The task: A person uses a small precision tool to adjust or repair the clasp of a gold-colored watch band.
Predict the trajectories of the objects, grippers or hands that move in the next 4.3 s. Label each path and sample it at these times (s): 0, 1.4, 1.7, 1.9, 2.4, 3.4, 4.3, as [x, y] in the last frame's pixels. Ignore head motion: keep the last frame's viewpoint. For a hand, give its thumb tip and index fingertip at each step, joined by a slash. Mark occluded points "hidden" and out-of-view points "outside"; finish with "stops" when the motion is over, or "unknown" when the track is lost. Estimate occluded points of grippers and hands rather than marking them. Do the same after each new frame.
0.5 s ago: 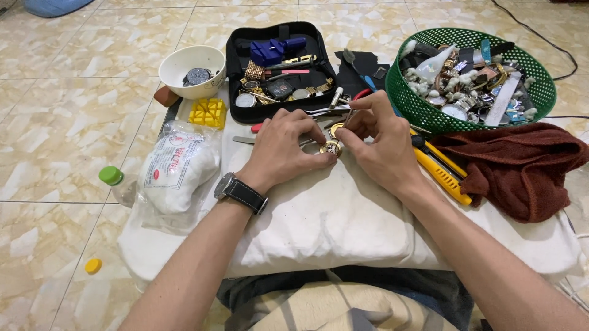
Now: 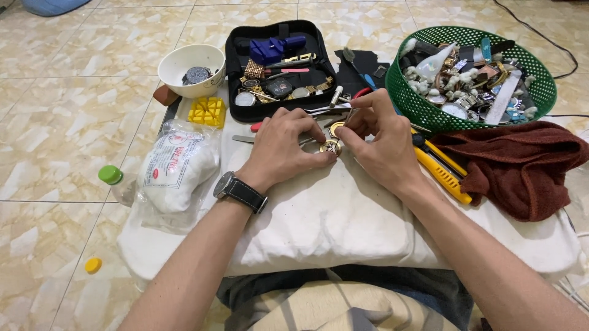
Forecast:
small metal precision screwdriver: [349, 116] [344, 119] [344, 119] [343, 120] [355, 112] [354, 120] [354, 134]
right hand: [339, 128]/[358, 106] [338, 131]/[352, 107] [337, 131]/[354, 108] [337, 132]/[351, 109] [347, 123]/[363, 98] [352, 125]/[358, 115] [355, 133]/[360, 127]

